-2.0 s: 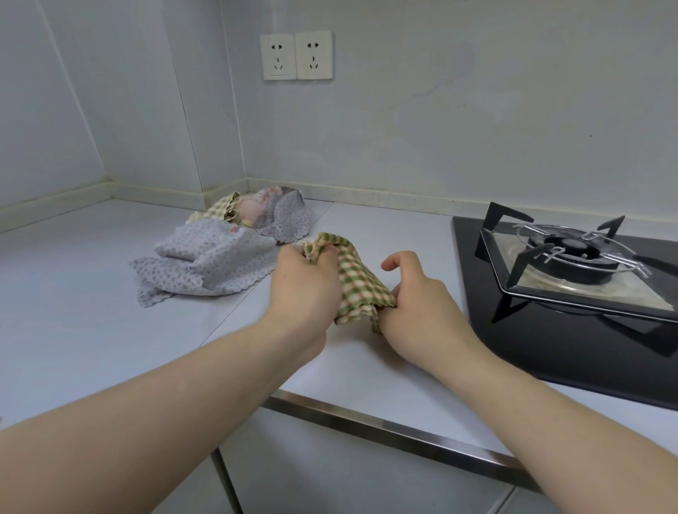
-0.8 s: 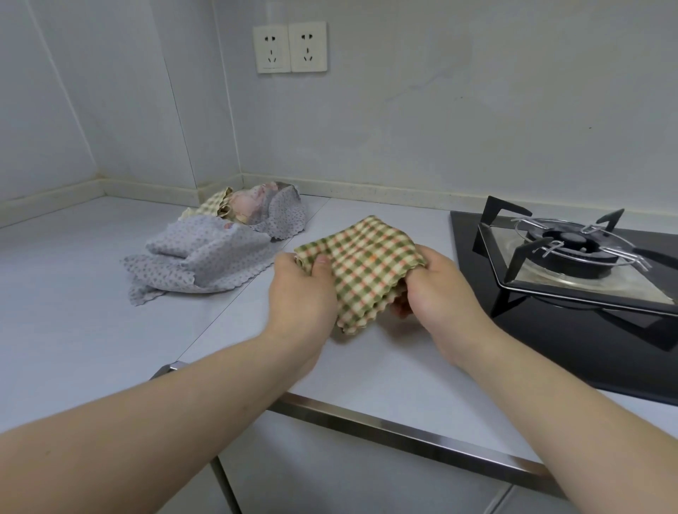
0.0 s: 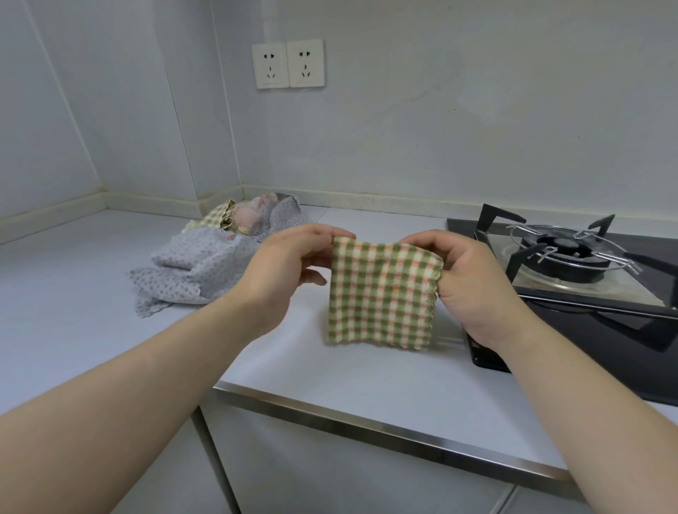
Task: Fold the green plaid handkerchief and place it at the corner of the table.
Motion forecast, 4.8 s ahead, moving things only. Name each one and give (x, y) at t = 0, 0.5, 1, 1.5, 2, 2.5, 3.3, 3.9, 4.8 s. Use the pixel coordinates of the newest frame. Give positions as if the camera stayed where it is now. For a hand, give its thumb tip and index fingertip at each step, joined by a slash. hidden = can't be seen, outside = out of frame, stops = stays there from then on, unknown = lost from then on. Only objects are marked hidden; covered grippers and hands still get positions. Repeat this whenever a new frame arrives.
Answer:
green plaid handkerchief: (382, 294) (386, 291) (386, 291) (380, 291) (386, 279) (386, 282) (359, 289) (371, 309) (377, 301)
left hand: (324, 239)/(349, 244) (347, 231)/(349, 258) (360, 253)/(351, 261) (354, 245)/(366, 257) (351, 237)/(362, 247) (345, 227)/(353, 246) (353, 237)/(337, 246) (363, 242)/(371, 246) (354, 250)/(355, 239)
right hand: (401, 272)/(396, 250) (406, 273)/(400, 252) (405, 267)/(400, 251) (405, 272)/(397, 252) (419, 250)/(434, 257) (436, 227)/(405, 235) (417, 229)/(421, 258) (398, 265)/(389, 249) (408, 250)/(399, 242)

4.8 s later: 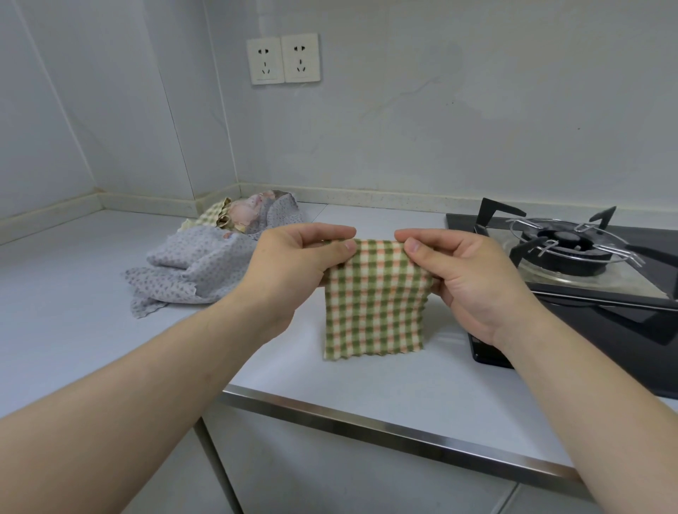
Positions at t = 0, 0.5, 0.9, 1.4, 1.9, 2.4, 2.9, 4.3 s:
green plaid handkerchief: (375, 298) (379, 294) (378, 286) (390, 263) (368, 285) (372, 300) (373, 303) (383, 269)
left hand: (351, 246)/(352, 234) (347, 257)/(349, 244) (360, 252)/(360, 245) (356, 264)/(338, 251) (332, 237)/(342, 224) (356, 244)/(354, 247) (359, 261)/(351, 261) (357, 215)/(360, 220)
right hand: (406, 245)/(397, 237) (396, 263)/(399, 237) (383, 267)/(386, 251) (412, 237)/(406, 236) (392, 256)/(400, 219) (386, 266)/(398, 261) (386, 272)/(401, 263) (423, 230)/(398, 262)

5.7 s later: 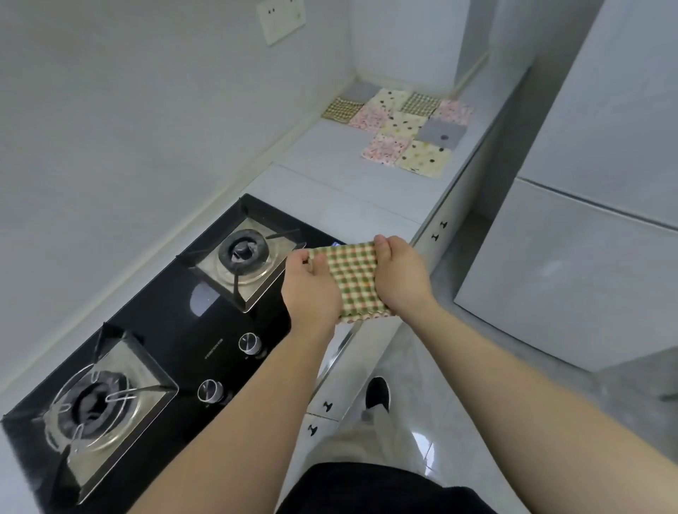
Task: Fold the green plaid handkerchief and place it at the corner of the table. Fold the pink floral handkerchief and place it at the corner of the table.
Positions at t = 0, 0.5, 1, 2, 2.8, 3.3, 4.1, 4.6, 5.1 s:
green plaid handkerchief: (354, 281) (360, 193) (352, 158) (351, 136) stops
left hand: (315, 254)/(314, 251) (330, 175)/(330, 178) (341, 164)/(339, 154) (358, 142)/(344, 134) (344, 149)/(343, 149) (312, 222)/(318, 220) outside outside outside
right hand: (384, 234)/(380, 261) (377, 156)/(377, 175) (370, 145)/(365, 142) (361, 135)/(358, 133) (364, 133)/(357, 140) (330, 193)/(329, 207) outside outside outside

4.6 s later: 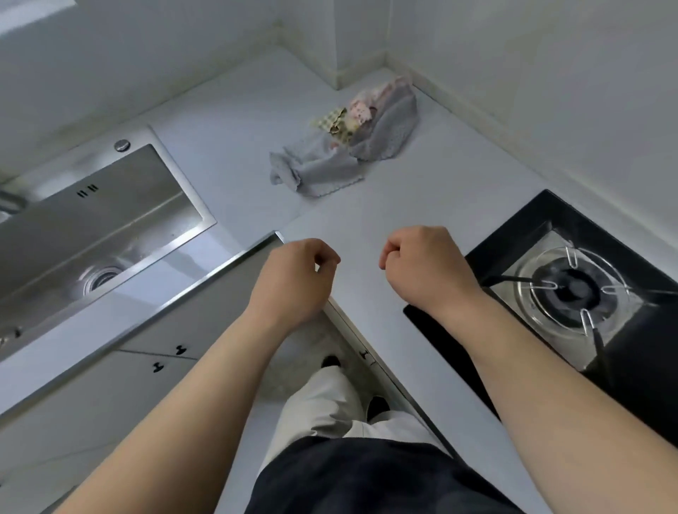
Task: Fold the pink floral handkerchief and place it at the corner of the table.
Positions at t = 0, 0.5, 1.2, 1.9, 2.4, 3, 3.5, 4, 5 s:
pink floral handkerchief: (364, 107) (364, 107) (368, 93) (392, 117) (418, 187) (402, 193) (386, 216) (377, 237) (400, 227)
left hand: (325, 257)/(339, 260) (308, 151)/(314, 158) (304, 119)/(312, 123) (399, 136)/(400, 114) (414, 148)/(423, 154) (405, 116)/(406, 124) (333, 214)/(338, 216) (353, 201)/(351, 202) (369, 194)/(382, 190)
right hand: (407, 255)/(386, 267) (356, 156)/(346, 164) (362, 124)/(362, 120) (402, 86)/(395, 76) (464, 182)/(464, 200) (466, 180)/(471, 199) (396, 264)/(394, 264) (403, 255)/(408, 254) (419, 242)/(427, 228)

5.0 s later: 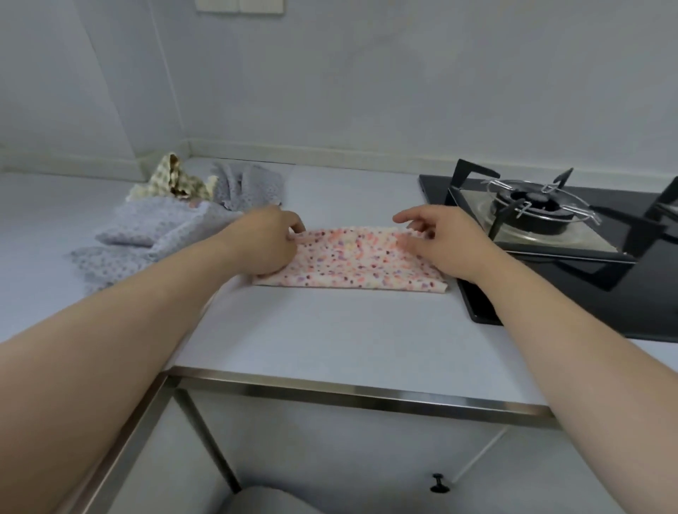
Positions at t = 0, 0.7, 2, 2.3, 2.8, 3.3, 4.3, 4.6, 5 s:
pink floral handkerchief: (350, 260) (353, 251) (366, 221) (362, 228) (355, 241) (352, 254) (353, 256) (356, 256) (370, 256)
left hand: (290, 236)/(301, 228) (297, 212)/(289, 212) (283, 179)/(283, 179) (292, 191)/(293, 192) (284, 242)/(295, 243) (278, 281)/(281, 275) (340, 256)/(313, 225) (324, 250)/(286, 223) (373, 264)/(354, 222)
right hand: (399, 240)/(394, 221) (407, 227)/(405, 227) (430, 194)/(431, 191) (428, 197)/(424, 193) (420, 241)/(414, 244) (416, 265)/(421, 271) (379, 242)/(390, 235) (411, 245)/(405, 241) (406, 243)/(406, 228)

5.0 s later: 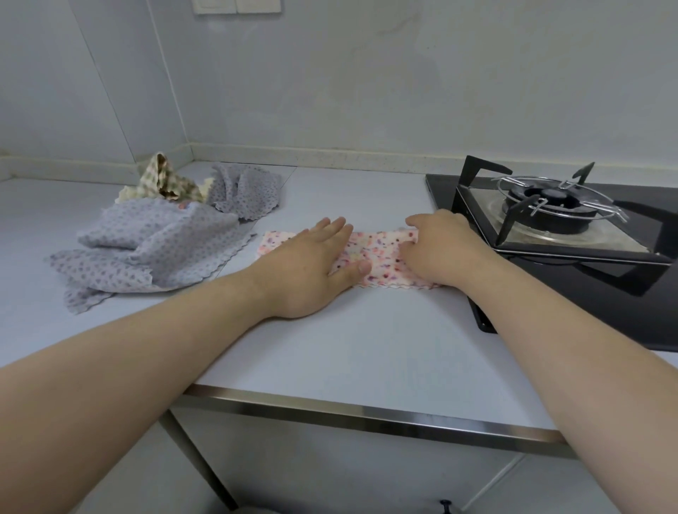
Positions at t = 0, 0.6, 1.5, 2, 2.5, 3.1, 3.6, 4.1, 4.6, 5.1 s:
pink floral handkerchief: (369, 258) (379, 253) (392, 263) (362, 271) (346, 268) (324, 271) (323, 272) (322, 255) (355, 233) (370, 221)
left hand: (368, 267)/(351, 222) (389, 304)/(364, 242) (420, 317)/(388, 248) (379, 186)/(381, 223) (329, 260)/(337, 212) (282, 259)/(315, 238) (309, 235)/(297, 246) (312, 199)/(312, 190) (335, 198)/(330, 176) (328, 176)/(335, 199)
right hand: (408, 243)/(409, 228) (418, 195)/(419, 188) (404, 187)/(405, 164) (391, 194)/(387, 177) (373, 215)/(368, 193) (357, 247)/(354, 229) (355, 258)/(354, 233) (357, 241)/(364, 224) (386, 181)/(373, 212) (405, 174)/(413, 205)

